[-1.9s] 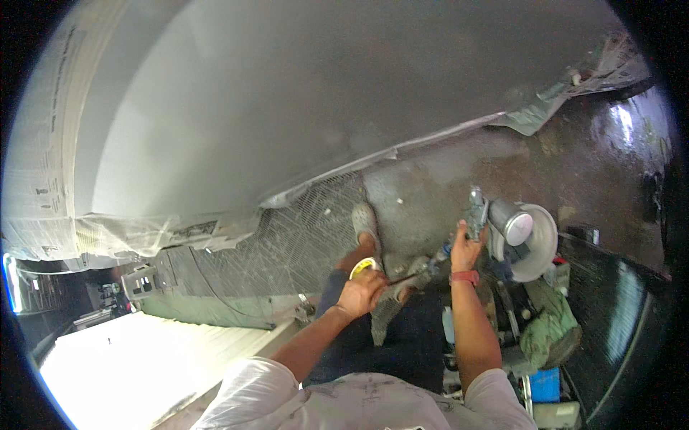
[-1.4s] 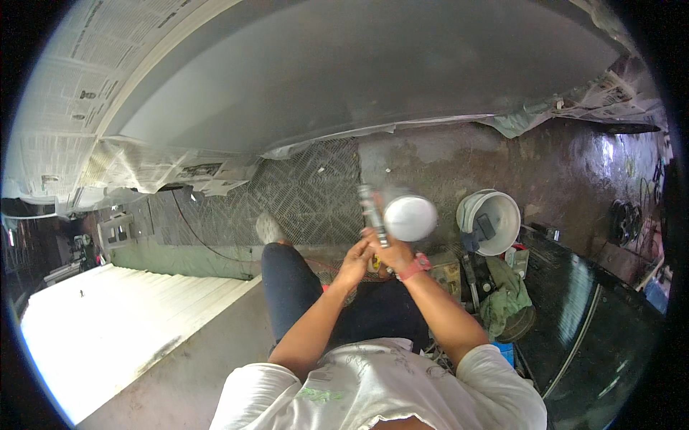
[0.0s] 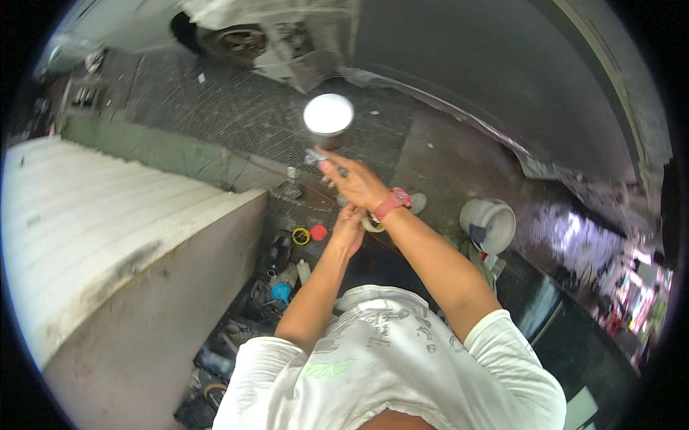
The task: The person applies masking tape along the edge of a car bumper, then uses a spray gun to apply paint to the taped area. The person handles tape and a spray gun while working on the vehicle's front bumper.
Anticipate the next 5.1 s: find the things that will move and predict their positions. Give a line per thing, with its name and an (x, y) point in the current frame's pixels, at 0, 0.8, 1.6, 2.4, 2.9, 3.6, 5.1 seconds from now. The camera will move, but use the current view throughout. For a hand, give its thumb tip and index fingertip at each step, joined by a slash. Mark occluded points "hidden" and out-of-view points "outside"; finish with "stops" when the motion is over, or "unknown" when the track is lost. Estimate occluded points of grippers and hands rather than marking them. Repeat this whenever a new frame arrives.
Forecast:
roll of masking tape: (372, 223) (366, 216) (360, 224) (390, 184) (362, 221) (393, 186) (298, 268)
spray gun with metal paint cup: (327, 140) (308, 135) (320, 144) (426, 106) (501, 142) (451, 115) (414, 90)
red air hose: (318, 193) (267, 190) (253, 144) (321, 156) (344, 179) (332, 164) (313, 161)
left hand: (364, 206)/(366, 195) (357, 199)/(363, 188) (360, 209)/(362, 198) (397, 169)/(401, 166) (369, 199)/(369, 195) (404, 163)/(407, 164) (307, 243)/(307, 243)
right hand: (320, 165)/(316, 150) (301, 162)/(299, 151) (320, 172)/(320, 152) (415, 117)/(411, 102) (488, 144)/(475, 142) (441, 121)/(425, 118) (402, 99)/(395, 93)

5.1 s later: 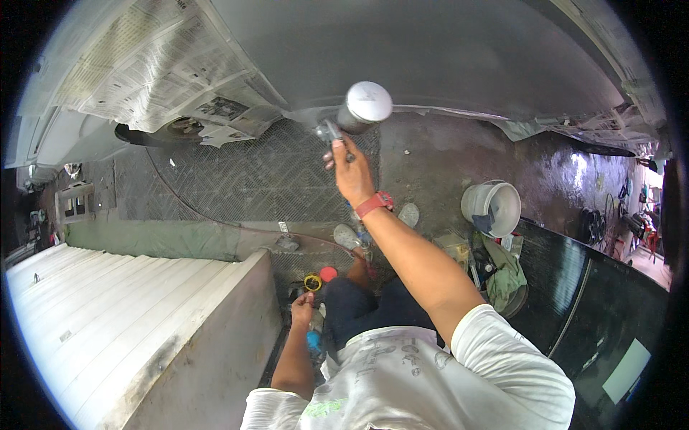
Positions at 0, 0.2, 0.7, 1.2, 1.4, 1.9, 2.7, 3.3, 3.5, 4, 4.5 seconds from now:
roll of masking tape: (312, 316) (314, 312) (320, 302) (319, 286) (319, 287) (318, 285) (316, 289) (317, 291) (315, 289) (316, 291) hidden
spray gun with metal paint cup: (349, 120) (344, 108) (500, 137) (432, 115) (343, 111) (506, 126) (404, 96) (519, 105) (569, 143) (476, 66) (337, 108)
red air hose: (274, 232) (273, 232) (291, 238) (274, 241) (268, 245) (274, 248) (246, 263) (265, 263) (273, 258) (256, 280) (258, 261)
left hand: (313, 290)/(315, 290) (326, 282)/(325, 281) (328, 270)/(329, 268) (318, 275)/(319, 274) (318, 274)/(320, 272) (316, 271)/(319, 271) (316, 271)/(317, 268) (319, 271)/(319, 271) (318, 267)/(318, 267) (318, 266)/(317, 264) (315, 277)/(315, 275)
right hand: (337, 139)/(333, 131) (336, 127)/(328, 124) (493, 144)/(475, 143) (413, 134)/(400, 135) (330, 139)/(324, 125) (492, 133)/(472, 132) (381, 121)/(369, 111) (507, 119)/(478, 111) (566, 148)/(541, 134) (459, 86)/(423, 81) (329, 143)/(324, 119)

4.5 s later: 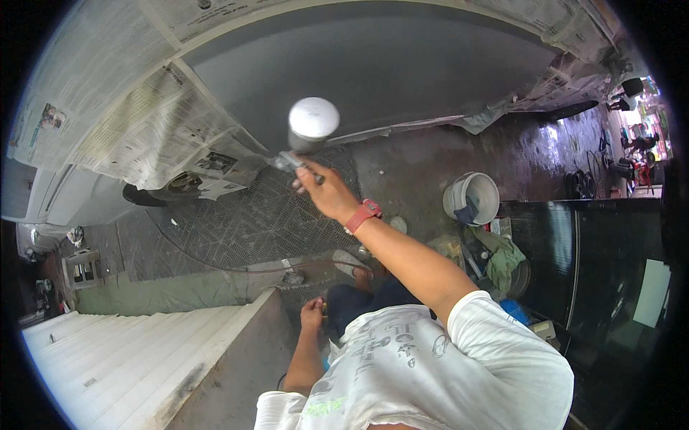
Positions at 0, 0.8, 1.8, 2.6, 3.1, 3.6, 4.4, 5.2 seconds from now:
spray gun with metal paint cup: (303, 142) (367, 155) (450, 162) (380, 150) (463, 158) (330, 165) (403, 117) (439, 167)
red air hose: (264, 271) (271, 260) (293, 250) (298, 242) (300, 242) (278, 249) (270, 275) (254, 288)
left hand: (320, 299)/(321, 299) (323, 296)/(323, 294) (329, 295)/(330, 294) (339, 295)/(337, 295) (336, 288)/(334, 288) (331, 288)/(329, 288) (323, 297)/(321, 296) (341, 263)/(337, 251)
right hand: (301, 168)/(296, 153) (350, 178)/(350, 160) (430, 163)/(437, 152) (371, 164)/(372, 153) (446, 158)/(453, 150) (330, 187)/(323, 173) (390, 135)/(374, 142) (398, 188)/(414, 158)

